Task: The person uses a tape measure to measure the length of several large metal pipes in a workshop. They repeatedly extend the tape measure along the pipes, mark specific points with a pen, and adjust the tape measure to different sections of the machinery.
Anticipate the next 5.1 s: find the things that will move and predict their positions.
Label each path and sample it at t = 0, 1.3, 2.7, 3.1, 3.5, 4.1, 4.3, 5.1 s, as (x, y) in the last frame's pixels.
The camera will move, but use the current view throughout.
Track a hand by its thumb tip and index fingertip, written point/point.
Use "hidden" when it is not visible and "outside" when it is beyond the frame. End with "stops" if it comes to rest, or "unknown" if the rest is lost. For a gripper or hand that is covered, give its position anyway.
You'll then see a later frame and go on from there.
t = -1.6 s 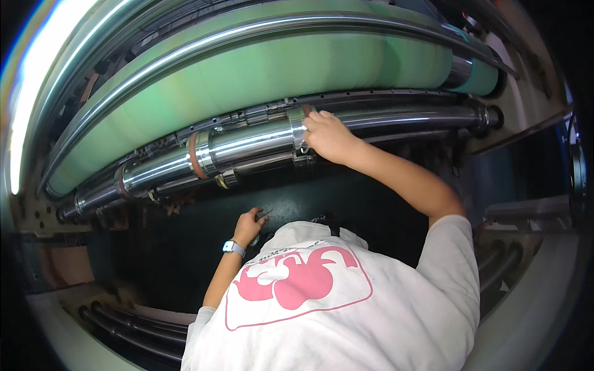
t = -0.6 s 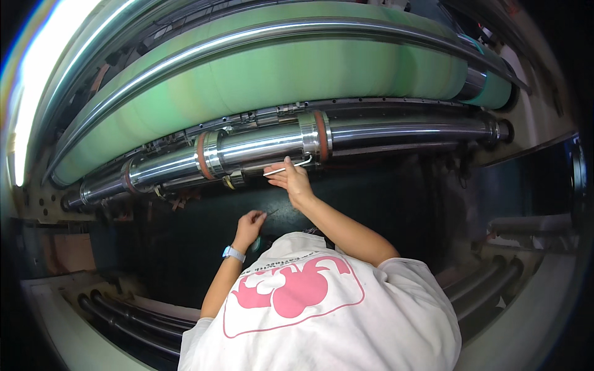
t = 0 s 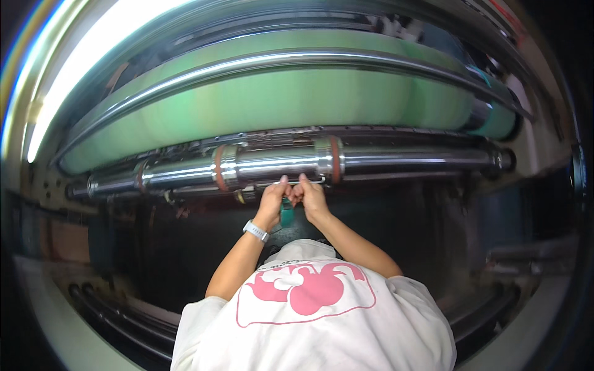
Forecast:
silver L-shaped hex key: (303, 182) (199, 213) (178, 205) (170, 200) (173, 197) stops
green tape measure: (287, 214) (189, 242) (158, 222) (172, 223) (175, 218) (171, 218) stops
left hand: (284, 176)/(288, 195) (180, 220)/(185, 224) (151, 203)/(159, 191) (167, 200)/(171, 200) (170, 196)/(173, 199) (167, 197)/(170, 198) stops
right hand: (303, 175)/(299, 193) (203, 219)/(205, 221) (177, 207)/(179, 207) (171, 201)/(171, 199) (174, 199)/(176, 197) (178, 198)/(182, 198) (180, 201)/(183, 200) (180, 196)/(187, 195)

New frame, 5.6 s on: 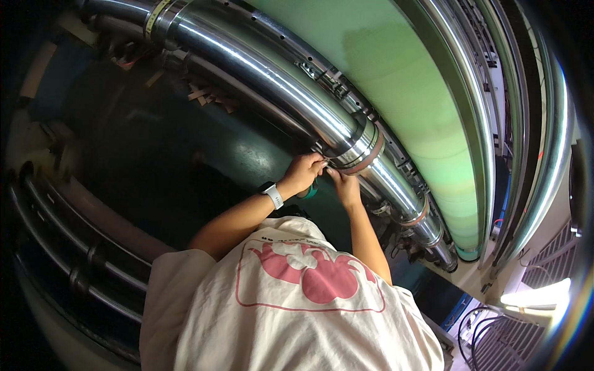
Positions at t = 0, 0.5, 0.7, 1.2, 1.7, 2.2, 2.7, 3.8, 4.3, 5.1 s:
silver L-shaped hex key: (327, 167) (344, 174) (340, 172) (303, 172) (302, 163) (306, 161) (307, 163) (294, 170) (272, 157) hidden
green tape measure: (308, 190) (313, 195) (311, 199) (289, 195) (293, 184) (294, 180) (291, 179) hidden (217, 195) (234, 184)
left hand: (324, 162)/(323, 167) (332, 160)/(334, 171) (333, 165)/(331, 176) (299, 165)/(303, 171) (299, 158)/(300, 163) (302, 156)/(299, 159) (300, 153)/(301, 158) (289, 212)/(279, 212) (235, 175)/(231, 180) (254, 164)/(249, 169)
right hand: (329, 170)/(331, 169) (354, 183)/(361, 188) (351, 185)/(354, 185) (307, 180)/(307, 183) (306, 170)/(305, 171) (308, 164)/(310, 156) (312, 165)/(314, 158) (296, 163)/(293, 166) (279, 156)/(272, 157) (294, 207)/(292, 207)

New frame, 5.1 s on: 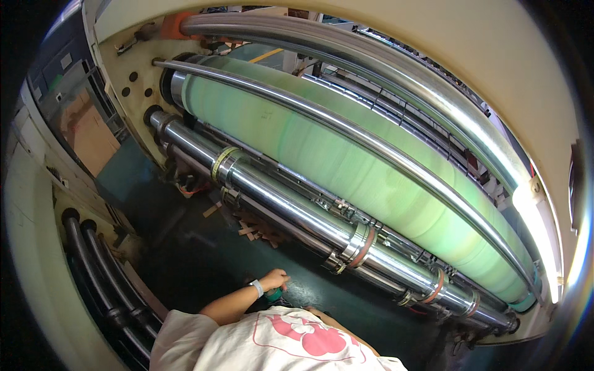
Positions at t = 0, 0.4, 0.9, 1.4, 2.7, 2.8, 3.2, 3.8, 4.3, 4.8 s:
silver L-shaped hex key: hidden hidden hidden hidden hidden hidden hidden (342, 299) (332, 284) (334, 287)
green tape measure: (274, 293) (293, 274) (308, 273) (299, 268) (308, 303) (302, 297) (322, 278) hidden hidden hidden
small steel collar with yellow ring: (335, 263) (335, 263) (335, 266) (334, 262) (362, 271) (362, 271) (362, 271) (362, 271) (362, 271) (367, 274)
left hand: (290, 277)/(287, 282) (313, 256)/(308, 254) (330, 260)/(330, 256) (326, 260)/(321, 255) (334, 301)/(331, 300) (329, 297)/(327, 297) (339, 267)/(336, 266) (339, 263)/(335, 260) stops
right hand: (327, 313)/(326, 315) (329, 316)/(328, 319) (314, 320)/(313, 324) (311, 312)/(308, 321) (378, 304)/(378, 304) (388, 305)/(389, 305) (410, 296)/(410, 297) (360, 283)/(348, 282) (356, 274)/(346, 274) (360, 280)/(346, 275)

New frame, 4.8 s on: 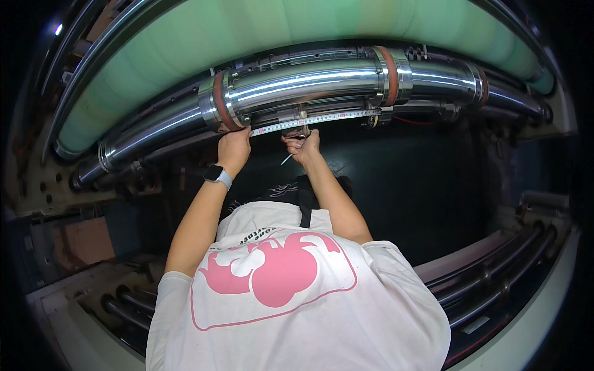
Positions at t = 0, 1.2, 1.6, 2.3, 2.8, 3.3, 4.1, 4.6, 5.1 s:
silver L-shaped hex key: (289, 157) (292, 156) (292, 157) (292, 155) (293, 156) (305, 161) (308, 137) (296, 144) (278, 144)
green tape measure: hidden hidden hidden hidden hidden (251, 181) (217, 232) (207, 209) (197, 211)
left hand: (250, 133)/(250, 130) (249, 132)/(248, 129) (250, 132)/(248, 129) (250, 130)/(248, 128) (250, 131)/(249, 128) (273, 156)/(264, 158) (225, 208)/(217, 213) (220, 187)/(214, 193) (209, 194)/(204, 198)
right hand: (313, 129)/(289, 134) (317, 127)/(291, 133) (318, 126)/(291, 133) (320, 125)/(292, 132) (319, 126)/(293, 132) (305, 172)/(309, 175) (316, 138)/(321, 136) (292, 147)/(293, 153) (278, 136)/(270, 138)

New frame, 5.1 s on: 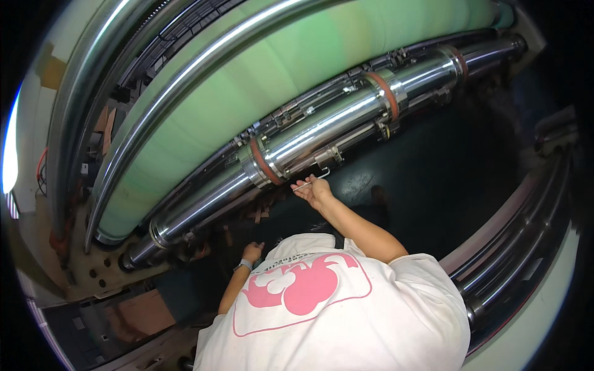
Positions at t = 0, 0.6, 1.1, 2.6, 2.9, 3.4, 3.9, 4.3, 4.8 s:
silver L-shaped hex key: (314, 181) (314, 180) (321, 181) (282, 188) stops
green tape measure: (257, 261) (266, 225) (272, 214) (276, 220) (284, 216) (284, 216) (283, 219) (286, 215) (290, 215)
left hand: (264, 242)/(259, 247) (272, 195)/(266, 192) (273, 185)/(270, 187) (277, 190)/(276, 189) (279, 187)/(283, 189) (278, 187)/(277, 191) (276, 190)/(275, 191) (278, 188)/(279, 190) (281, 188)/(284, 192)
right hand: (311, 174)/(305, 178) (319, 172)/(306, 180) (314, 182)/(307, 189) (288, 190)/(292, 188) (292, 183)/(302, 178) (287, 190)/(288, 188) (282, 193)/(282, 191) (294, 184)/(303, 187) (291, 187)/(297, 185)

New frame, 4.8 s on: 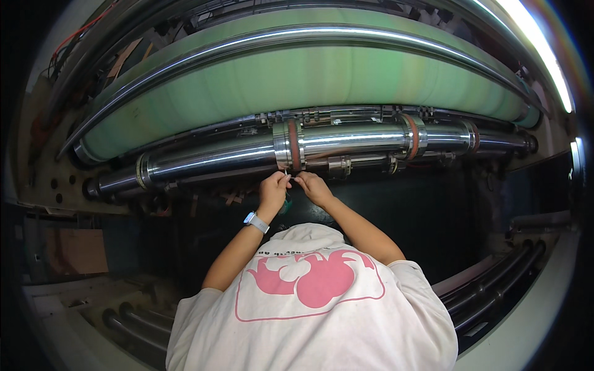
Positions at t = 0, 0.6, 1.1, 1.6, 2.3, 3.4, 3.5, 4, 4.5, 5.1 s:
silver L-shaped hex key: (290, 176) (291, 174) (289, 174) (303, 175) (347, 107) (347, 105) (347, 104) (398, 148) (412, 165) (351, 167)
green tape measure: (286, 204) (284, 203) (283, 210) hidden hidden hidden hidden hidden hidden (299, 238)
steel collar with red ring: (290, 145) (290, 145) (290, 145) (289, 144) (346, 140) (348, 141) stops
left hand: (288, 176)/(288, 181) (285, 172)/(291, 177) (290, 177)/(293, 176) (284, 170)/(270, 138) (337, 159)/(333, 117) (338, 159)/(336, 118) (338, 159)/(336, 118) (312, 179)/(305, 154) (315, 201)/(312, 191) (313, 213)/(310, 205)
right hand: (296, 179)/(301, 180) (302, 171)/(307, 167) (291, 168)/(294, 174) (318, 163)/(309, 172) (349, 113)/(354, 117) (348, 112)/(353, 118) (348, 111)/(353, 117) (401, 145)/(395, 144) (405, 176)/(404, 161) (365, 168)/(367, 165)

